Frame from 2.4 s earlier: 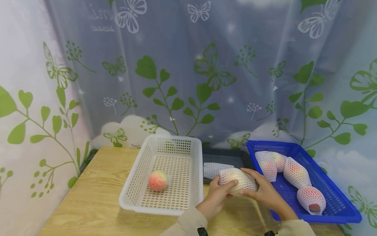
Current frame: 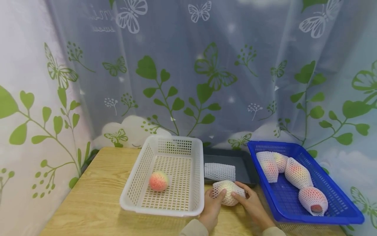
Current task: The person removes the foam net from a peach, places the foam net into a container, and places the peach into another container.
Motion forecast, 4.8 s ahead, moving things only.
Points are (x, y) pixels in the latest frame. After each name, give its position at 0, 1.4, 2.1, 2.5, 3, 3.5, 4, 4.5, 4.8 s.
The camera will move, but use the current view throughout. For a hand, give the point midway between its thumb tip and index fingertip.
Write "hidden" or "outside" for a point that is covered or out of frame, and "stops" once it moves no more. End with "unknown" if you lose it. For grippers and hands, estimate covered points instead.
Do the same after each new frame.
left hand: (218, 183) (227, 173) (216, 163) (201, 160) (194, 158) (197, 158) (215, 161) (230, 173) (229, 181)
right hand: (232, 183) (242, 168) (261, 161) (272, 166) (277, 168) (272, 165) (257, 165) (243, 170) (237, 176)

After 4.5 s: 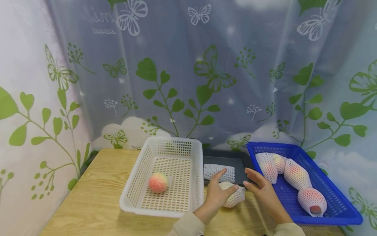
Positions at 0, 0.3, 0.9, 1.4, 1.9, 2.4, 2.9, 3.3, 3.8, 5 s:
yellow-pink peach: (229, 195) (229, 195) (227, 194) (227, 194) (231, 190) (236, 182) (235, 176) (234, 175) (230, 175) (222, 176)
white foam net: (232, 195) (232, 195) (228, 193) (229, 193) (233, 189) (237, 181) (236, 176) (236, 175) (232, 175) (224, 176)
left hand: (230, 174) (229, 182) (220, 184) (221, 185) (225, 183) (230, 175) (228, 169) (219, 163) (214, 170) (213, 172)
right hand: (242, 171) (236, 177) (229, 183) (227, 186) (229, 184) (234, 177) (233, 171) (233, 168) (231, 170) (227, 169)

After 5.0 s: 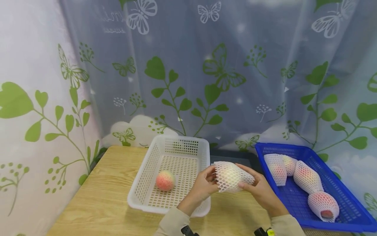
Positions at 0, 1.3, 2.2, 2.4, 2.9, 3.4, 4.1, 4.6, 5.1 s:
yellow-pink peach: (230, 177) (215, 173) (190, 187) (189, 190) (189, 193) (187, 194) (187, 194) (191, 194) (191, 197)
white foam net: (233, 177) (228, 174) (238, 159) (235, 155) (227, 154) (226, 165) (226, 168) (227, 165) (228, 160)
left hand: (221, 172) (210, 168) (191, 180) (190, 183) (190, 186) (190, 187) (190, 186) (190, 185) (193, 181)
right hand: (235, 170) (238, 166) (248, 154) (245, 153) (237, 153) (237, 161) (236, 163) (237, 158) (242, 154)

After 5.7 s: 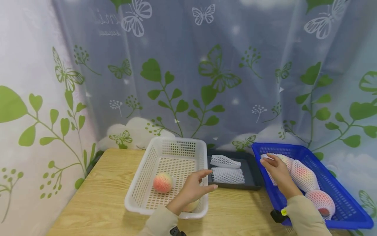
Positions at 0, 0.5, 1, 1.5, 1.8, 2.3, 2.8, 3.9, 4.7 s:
pink peach in foam net: (320, 203) (320, 203) (320, 203) (320, 203) (320, 203) (317, 202) hidden (320, 197) (321, 191)
left hand: (214, 175) (235, 175) (255, 181) (264, 186) (266, 192) (272, 195) (275, 199) stops
right hand: (261, 154) (283, 163) (305, 172) (314, 181) (311, 186) (304, 189) unknown

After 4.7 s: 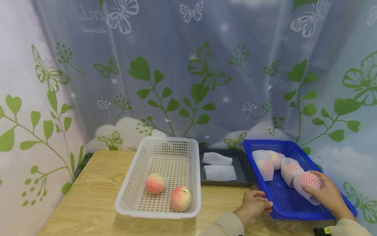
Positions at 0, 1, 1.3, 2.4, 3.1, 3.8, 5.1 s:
pink peach in foam net: (309, 186) (312, 176) (307, 174) (263, 177) (242, 183) (230, 188) (223, 193)
left hand: (266, 195) (266, 195) (266, 194) (243, 169) (239, 172) (225, 178) (215, 183)
right hand: (301, 174) (305, 166) (300, 165) (260, 168) (240, 174) (236, 183) (227, 184)

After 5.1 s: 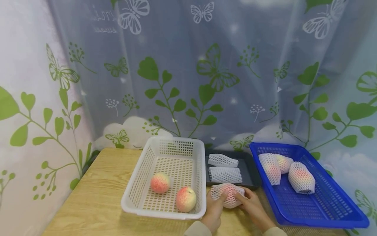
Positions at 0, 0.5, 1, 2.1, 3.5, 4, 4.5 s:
left hand: (220, 184) (221, 184) (220, 184) (221, 183) (226, 163) (212, 158) (203, 158)
right hand: (233, 186) (234, 184) (234, 183) (236, 184) (259, 166) (272, 166) (277, 169)

